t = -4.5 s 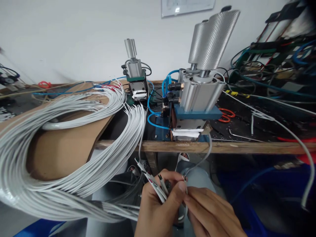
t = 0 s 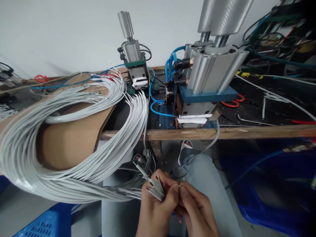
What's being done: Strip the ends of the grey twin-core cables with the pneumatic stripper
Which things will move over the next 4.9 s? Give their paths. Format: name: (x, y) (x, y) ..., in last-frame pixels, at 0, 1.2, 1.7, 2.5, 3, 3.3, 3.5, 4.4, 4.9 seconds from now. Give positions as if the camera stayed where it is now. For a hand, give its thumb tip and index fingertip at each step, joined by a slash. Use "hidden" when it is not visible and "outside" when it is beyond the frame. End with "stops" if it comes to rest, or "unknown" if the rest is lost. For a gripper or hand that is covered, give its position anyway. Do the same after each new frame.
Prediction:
bunch of grey twin-core cables: (156, 188) (162, 187) (165, 177) (155, 133) (153, 129) (151, 127) (150, 128) (151, 132) (155, 133)
grey twin-core cable: (179, 188) (181, 183) (186, 186) (193, 140) (189, 133) (189, 133) (190, 133) (189, 134) (188, 139)
left hand: (179, 181)/(174, 190) (181, 181)/(178, 183) (194, 180)/(187, 191) (177, 128)/(178, 131) (179, 120)/(179, 127) (180, 118)/(181, 125) (179, 118)/(179, 124) (179, 120)/(179, 126) (178, 127)/(175, 130)
right hand: (177, 186)/(167, 200) (184, 185)/(174, 187) unknown

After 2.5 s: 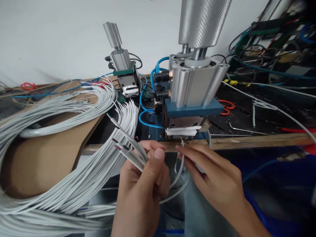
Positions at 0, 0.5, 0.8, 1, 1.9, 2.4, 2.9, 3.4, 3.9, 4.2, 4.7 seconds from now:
bunch of grey twin-core cables: (135, 154) (128, 153) (124, 153) (124, 153) (126, 156) (137, 152) (148, 186) (147, 208) (172, 234) (171, 234) (156, 229)
grey twin-core cable: (183, 157) (178, 149) (178, 148) (179, 149) (179, 149) (178, 155) (178, 188) (176, 208) (162, 206) (159, 207) hidden
left hand: (161, 146)/(163, 150) (161, 139)/(161, 149) (161, 139)/(161, 147) (160, 138)/(160, 146) (162, 139)/(160, 148) (163, 145)/(161, 147) (181, 182)/(177, 187) (163, 211)/(164, 199) outside outside (177, 223)/(180, 229)
right hand: (186, 159)/(175, 149) (182, 146)/(171, 136) (181, 144)/(171, 134) (182, 145)/(171, 135) (181, 145)/(172, 135) (183, 158)/(171, 149) (185, 213)/(174, 195) (189, 208)/(175, 187) outside (176, 233)/outside (185, 225)/outside

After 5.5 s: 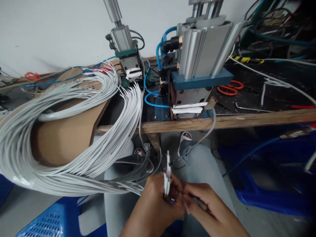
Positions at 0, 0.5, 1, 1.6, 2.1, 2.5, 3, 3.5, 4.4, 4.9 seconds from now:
bunch of grey twin-core cables: (167, 183) (166, 179) (164, 180) (162, 182) (169, 179) (159, 155) (128, 128) (123, 127) (121, 129) (139, 123)
grey twin-core cable: (182, 195) (183, 192) (183, 183) (182, 181) (184, 178) (182, 162) (187, 126) (184, 124) stops
left hand: (176, 199)/(182, 198) (178, 195)/(181, 196) (182, 177)/(178, 185) (179, 175)/(180, 186) (185, 172)/(183, 181) (180, 149)/(176, 158) (157, 114)/(158, 126) (155, 111)/(159, 125) (156, 115)/(157, 131) (167, 113)/(161, 124)
right hand: (182, 195)/(182, 205) (180, 192)/(183, 208) (186, 182)/(178, 192) (184, 181)/(181, 197) (182, 178)/(174, 184) unknown

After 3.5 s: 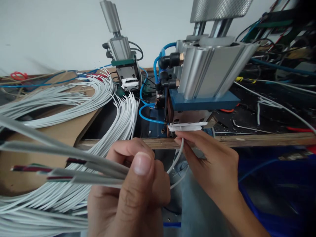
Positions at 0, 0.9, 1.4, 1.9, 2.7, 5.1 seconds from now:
bunch of grey twin-core cables: (96, 171) (93, 174) (127, 150) (149, 178) (161, 223) outside
grey twin-core cable: (182, 146) (182, 145) (180, 146) (179, 175) hidden hidden
left hand: (148, 141)/(151, 164) (149, 146)/(149, 173) (163, 140)/(155, 150) (184, 172)/(178, 170) (170, 232)/outside outside
right hand: (183, 141)/(175, 132) (181, 142)/(173, 133) (181, 143)/(172, 136) (186, 192)/(170, 186) (194, 224)/(183, 204) unknown

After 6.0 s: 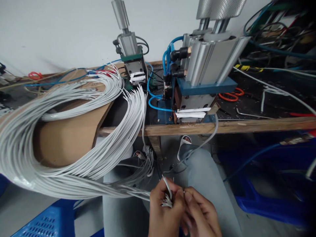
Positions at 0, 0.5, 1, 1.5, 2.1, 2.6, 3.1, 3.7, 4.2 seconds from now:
bunch of grey twin-core cables: (167, 198) (167, 198) (166, 197) (167, 199) (169, 194) (165, 170) (137, 148) (141, 144) (141, 146)
grey twin-core cable: (184, 194) (183, 191) (184, 191) (184, 191) (185, 187) (188, 176) (198, 130) (192, 130) (191, 129)
left hand: (183, 189)/(176, 196) (181, 186)/(179, 197) (181, 185)/(180, 195) (180, 188)/(179, 198) (182, 183)/(181, 187) (186, 161)/(182, 172) (169, 123)/(164, 140) (164, 125)/(171, 140) (168, 123)/(171, 141)
right hand: (187, 192)/(181, 208) (184, 190)/(181, 210) (184, 191)/(178, 208) (184, 190)/(177, 204) (184, 187)/(179, 205) (194, 190)/(184, 188) (195, 129)/(191, 121) (194, 125)/(186, 118) (193, 124)/(183, 117)

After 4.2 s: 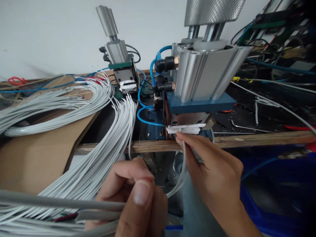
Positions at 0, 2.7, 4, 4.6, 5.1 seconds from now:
bunch of grey twin-core cables: hidden (166, 227) outside outside outside
grey twin-core cable: (184, 151) (180, 212) hidden hidden hidden
left hand: (147, 161)/(154, 186) (177, 236)/outside (178, 234)/outside outside outside
right hand: (186, 143)/(174, 136) (203, 221)/(187, 196) outside outside outside

